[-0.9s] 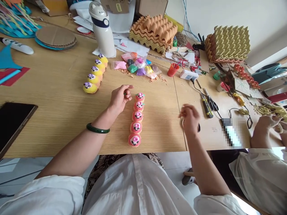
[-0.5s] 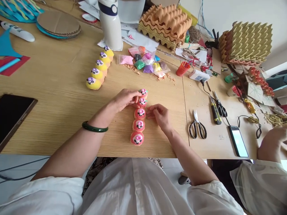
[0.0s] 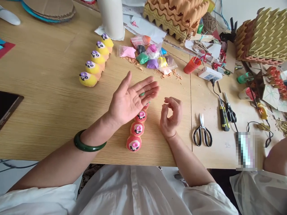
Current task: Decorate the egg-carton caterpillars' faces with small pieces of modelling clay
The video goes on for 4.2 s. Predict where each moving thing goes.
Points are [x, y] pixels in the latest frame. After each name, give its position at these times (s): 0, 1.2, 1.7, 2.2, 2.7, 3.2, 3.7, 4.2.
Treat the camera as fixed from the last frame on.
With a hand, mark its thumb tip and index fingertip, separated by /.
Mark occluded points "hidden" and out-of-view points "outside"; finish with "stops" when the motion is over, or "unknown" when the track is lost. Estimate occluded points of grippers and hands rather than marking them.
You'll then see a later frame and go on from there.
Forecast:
small piece of green modelling clay: [142, 94] [160, 106] [160, 107] [162, 105] [162, 105] [161, 105] stops
left hand: [133, 65]/[156, 85] [160, 105]/[157, 110] [160, 108]/[163, 105] [159, 106]/[163, 103] [159, 106]/[164, 103] [159, 105]/[163, 100] [159, 106]/[160, 107] [160, 107]/[162, 102]
right hand: [165, 105]/[163, 100] [160, 108]/[159, 106] [162, 109]/[160, 108] [164, 105]/[160, 109] [163, 105]/[159, 110] [161, 106]/[157, 109] [161, 107]/[157, 110] [162, 106]/[159, 110]

